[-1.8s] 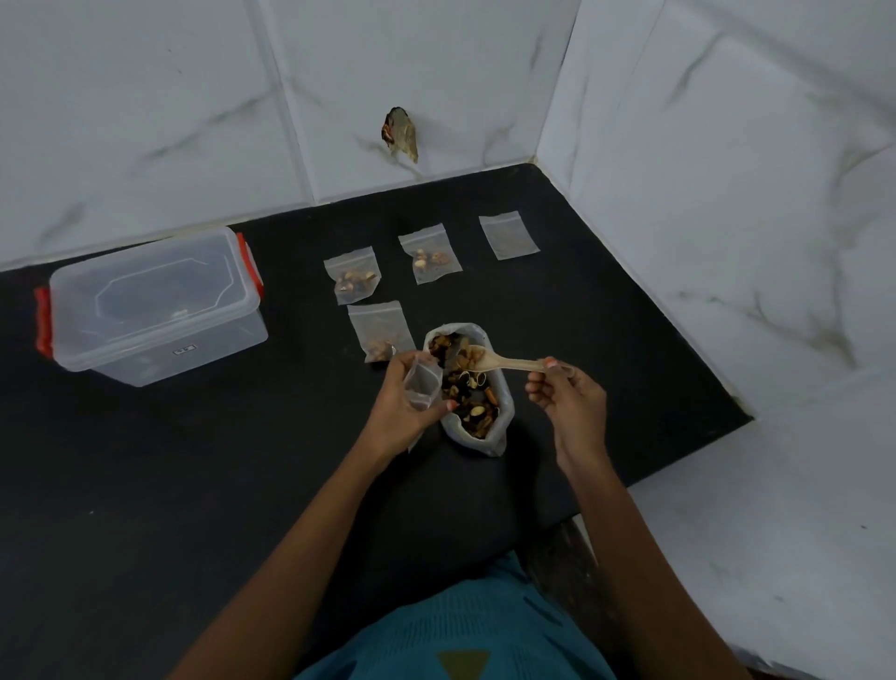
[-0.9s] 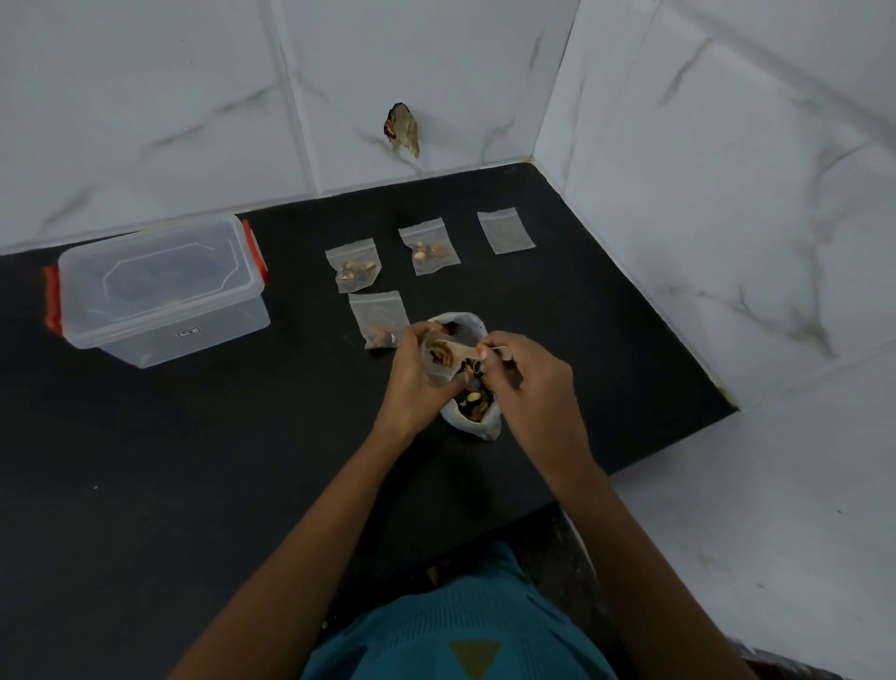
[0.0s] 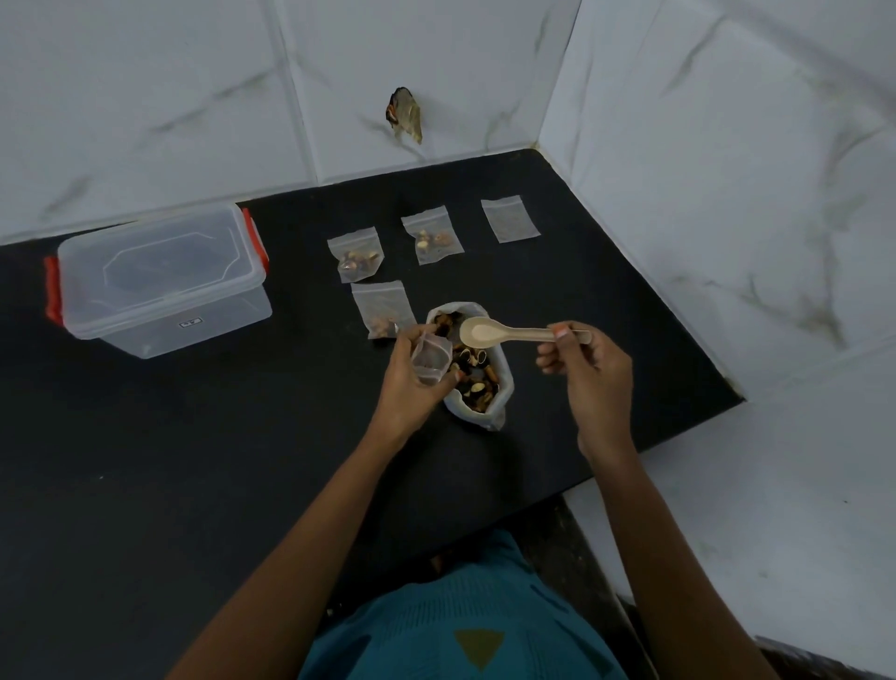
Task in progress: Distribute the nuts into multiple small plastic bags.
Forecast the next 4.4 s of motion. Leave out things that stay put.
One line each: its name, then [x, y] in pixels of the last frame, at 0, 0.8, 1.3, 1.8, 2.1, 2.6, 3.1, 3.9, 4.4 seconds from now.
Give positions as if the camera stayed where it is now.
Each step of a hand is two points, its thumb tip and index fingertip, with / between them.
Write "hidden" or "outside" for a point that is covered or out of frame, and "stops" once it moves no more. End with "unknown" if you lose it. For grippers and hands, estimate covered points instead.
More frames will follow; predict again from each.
wooden spoon: [521, 334] [511, 378] [515, 381] [520, 380] [528, 372] [519, 346] [477, 348] [526, 338] [488, 378]
small clear zip bag: [431, 363] [442, 399] [441, 398] [441, 397] [434, 392] [442, 369] [446, 357] [431, 355] [423, 360]
left hand: [459, 370]/[436, 327] [466, 403]/[450, 367] [465, 401]/[452, 366] [466, 402]/[452, 367] [461, 399]/[442, 361] [472, 381]/[443, 338] [490, 362]/[452, 322] [461, 362]/[429, 323] [456, 363]/[422, 325]
right hand: [559, 326]/[548, 323] [540, 367]/[526, 368] [541, 376]/[527, 379] [545, 376]/[533, 379] [554, 371]/[543, 372] [555, 340]/[542, 340] [478, 352]/[475, 337] [559, 333]/[551, 334] [506, 387]/[508, 393]

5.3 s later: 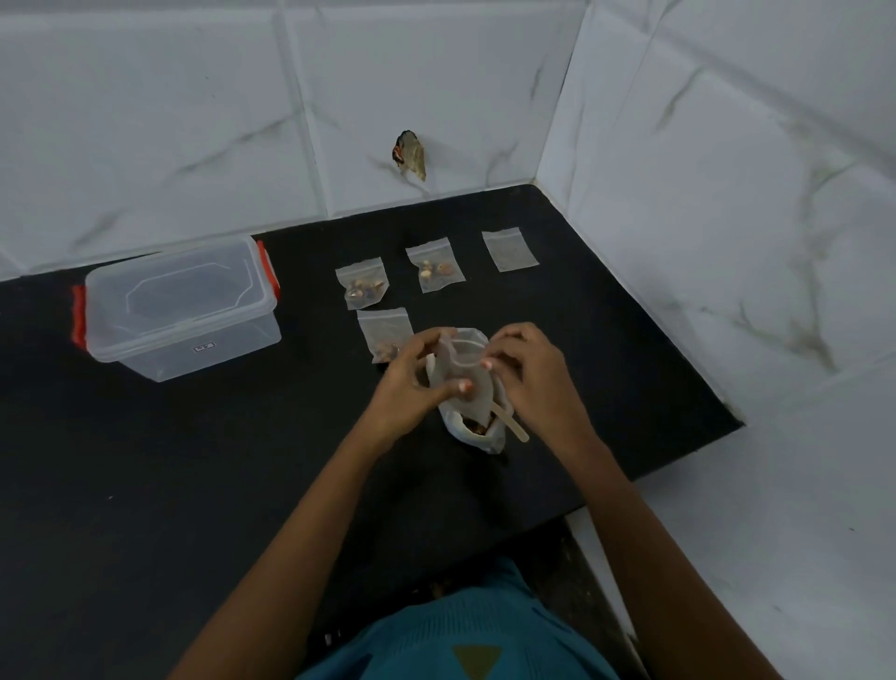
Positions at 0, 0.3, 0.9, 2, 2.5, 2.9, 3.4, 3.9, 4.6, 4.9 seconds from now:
small clear zip bag: [465, 374] [457, 366] [472, 349] [463, 342] [460, 348] [447, 348] [451, 349] [459, 353] [465, 358] [466, 360]
left hand: [472, 383]/[457, 334] [439, 322]/[449, 316] [470, 323]/[469, 291] [470, 310]/[470, 312] [467, 327]/[465, 306] [455, 316]/[455, 312] [447, 320]/[453, 310] [460, 330]/[464, 308] [458, 324]/[463, 316] [452, 324]/[459, 315]
right hand: [486, 359]/[478, 349] [474, 364]/[479, 351] [496, 324]/[496, 305] [477, 315]/[478, 300] [489, 315]/[475, 314] [471, 319]/[462, 312] [480, 324]/[469, 321] [476, 320]/[471, 318] [474, 325]/[472, 317] [477, 328]/[472, 320]

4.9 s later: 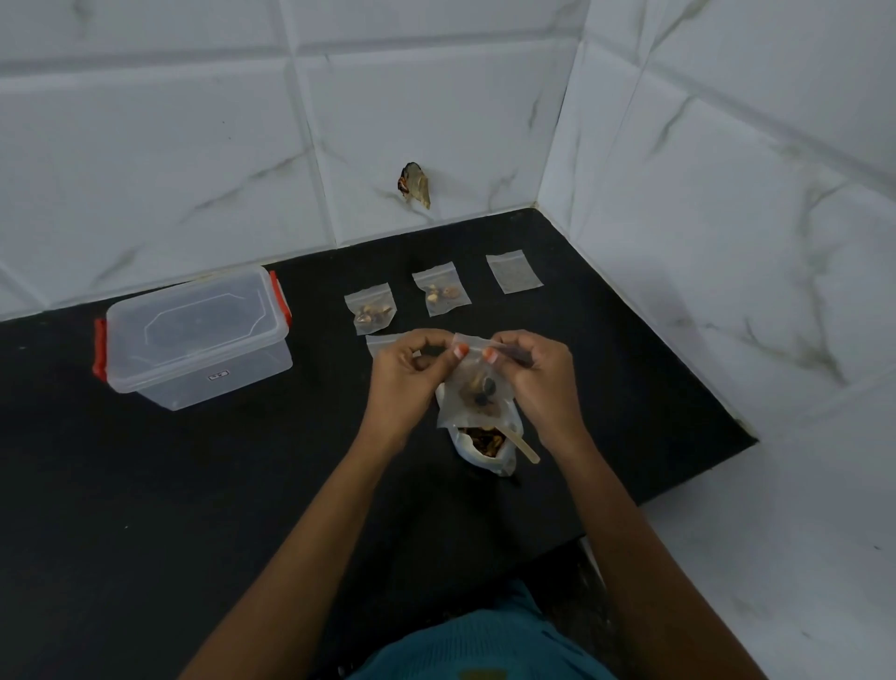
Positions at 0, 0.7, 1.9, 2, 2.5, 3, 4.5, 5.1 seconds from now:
small clear zip bag: [475, 383] [479, 384] [468, 351] [472, 343] [470, 307] [469, 330] [477, 330] [477, 330]
left hand: [460, 348]/[467, 340] [466, 352]/[474, 335] [464, 340]/[466, 322] [469, 346]/[466, 317] [463, 316]/[459, 304] [459, 344]/[457, 331] [493, 267]/[488, 263] [494, 265]/[489, 255]
right hand: [485, 351]/[480, 343] [476, 351]/[477, 345] [496, 326]/[495, 327] [498, 317]/[494, 321] [483, 306]/[493, 269] [481, 327]/[480, 319] [521, 272]/[526, 263] [528, 268]/[533, 259]

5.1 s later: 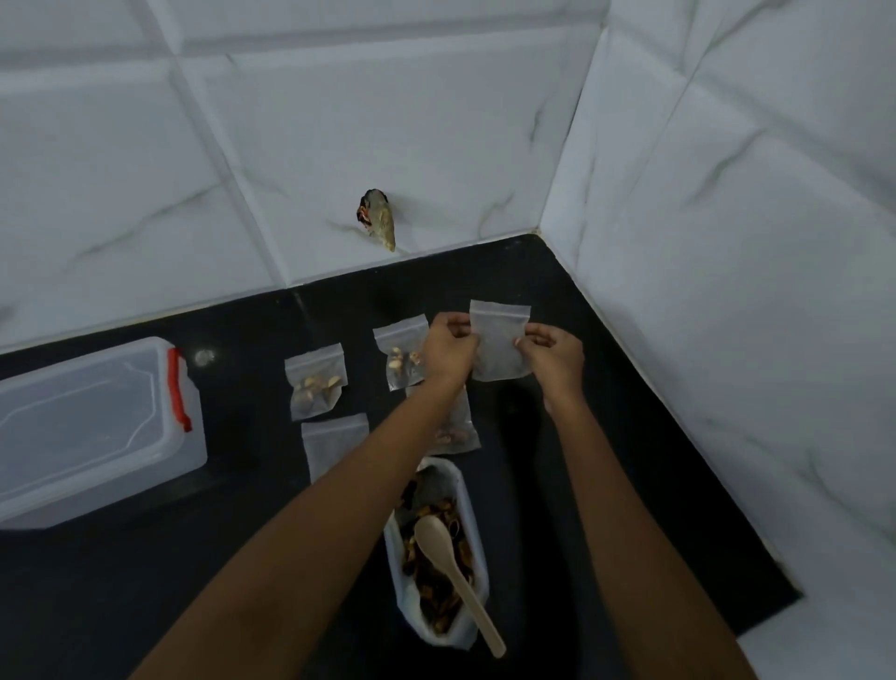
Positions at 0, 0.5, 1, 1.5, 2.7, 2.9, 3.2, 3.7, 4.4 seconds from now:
small clear zip bag: [500, 341] [426, 457] [347, 642] [326, 629] [347, 615] [362, 604] [365, 616] [359, 608] [352, 589]
left hand: [472, 335]/[467, 319] [416, 439]/[391, 418] [347, 617]/[334, 558] [309, 635]/[296, 637] [342, 612]/[331, 604] [335, 601]/[342, 578] [367, 623]/[375, 582] [377, 668]/[379, 553] [375, 652]/[366, 515]
right hand: [516, 341]/[524, 325] [460, 464]/[464, 433] [373, 600]/[358, 593] [346, 619]/[345, 612] [345, 608]/[351, 580] [386, 593]/[387, 572] [404, 590]/[391, 586] [381, 590]/[379, 586] [343, 613]/[337, 596]

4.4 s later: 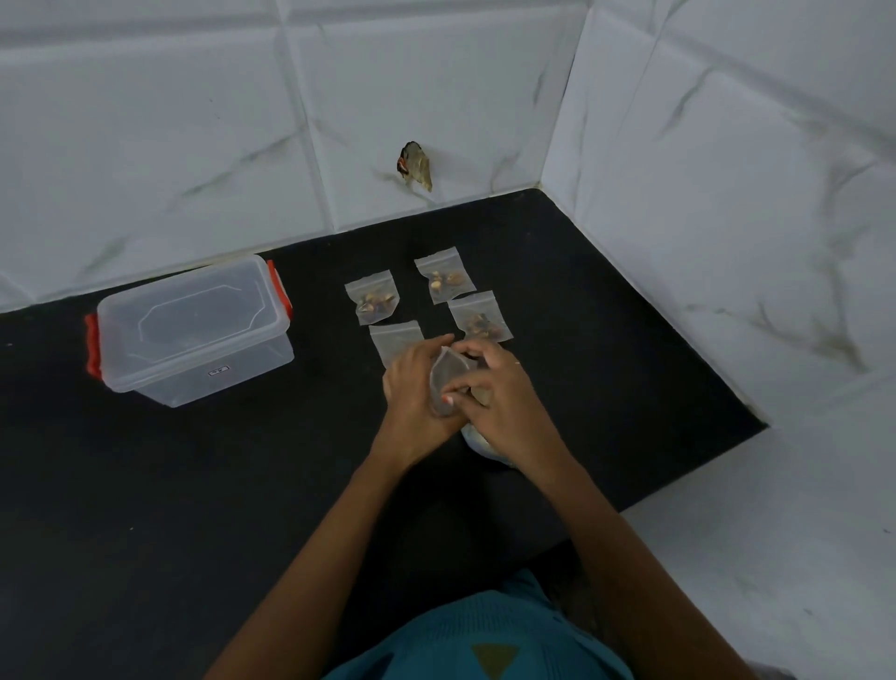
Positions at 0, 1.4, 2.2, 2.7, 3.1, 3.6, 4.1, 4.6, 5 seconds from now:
wooden spoon: hidden [513, 391] [511, 405] [509, 410] [509, 404] [510, 408] [525, 399] [527, 386] [508, 390]
small clear zip bag: [449, 381] [445, 430] [450, 432] [448, 432] [446, 431] [448, 430] [442, 421] [461, 399] [473, 399]
left hand: [477, 399]/[454, 335] [467, 435]/[455, 408] [473, 432]/[463, 412] [474, 430]/[466, 412] [474, 431]/[467, 413] [476, 434]/[469, 416] [473, 431]/[452, 399] [493, 409]/[458, 370] [514, 408]/[476, 366]
right hand: [446, 393]/[439, 386] [524, 392]/[529, 383] [521, 397]/[515, 390] [525, 402]/[515, 402] [534, 400]/[520, 403] [536, 405]/[525, 407] [556, 397]/[545, 398] [554, 378]/[541, 374] [515, 396]/[502, 377]

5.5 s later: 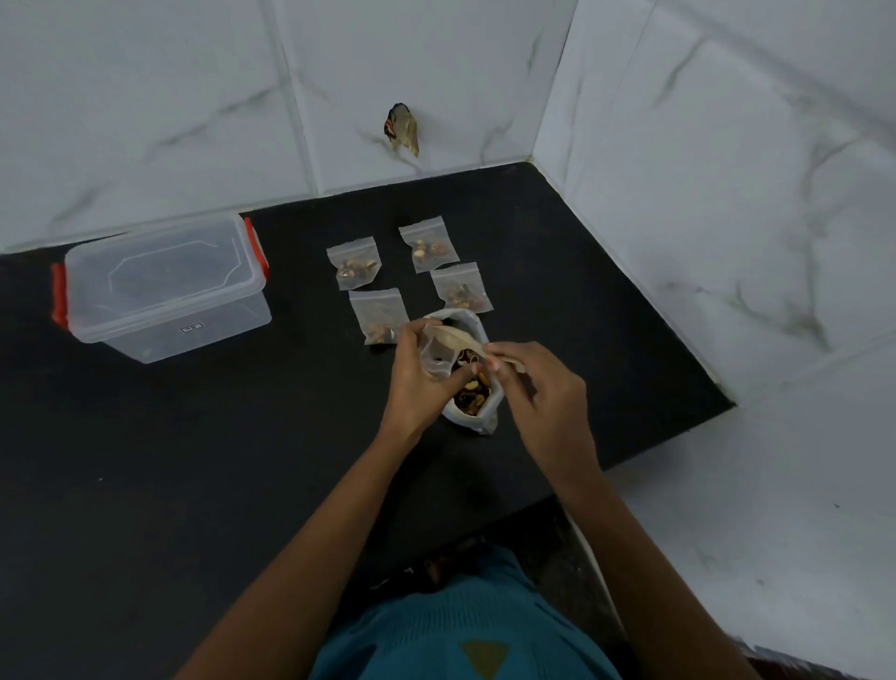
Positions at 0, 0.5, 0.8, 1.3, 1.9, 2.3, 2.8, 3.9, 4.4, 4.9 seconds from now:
wooden spoon: [480, 351] [519, 344] [498, 367] [495, 355] [489, 356] [482, 355] [481, 356] [479, 346] [473, 348] [510, 329]
small clear zip bag: [437, 356] [417, 365] [419, 378] [422, 379] [422, 381] [422, 380] [421, 378] [444, 356] [439, 351] [433, 355]
left hand: [478, 366]/[441, 327] [456, 377]/[418, 332] [453, 385]/[426, 355] [454, 386]/[430, 351] [453, 386]/[431, 351] [453, 388]/[433, 356] [452, 390]/[433, 359] [486, 370]/[444, 324] [485, 363]/[440, 315] [469, 368]/[435, 327]
right hand: [494, 360]/[484, 343] [535, 345]/[529, 332] [503, 376]/[501, 363] [505, 359]/[500, 349] [510, 352]/[500, 351] [503, 350]/[493, 350] [508, 353]/[495, 357] [494, 343]/[483, 335] [487, 359]/[477, 344] [544, 330]/[534, 321]

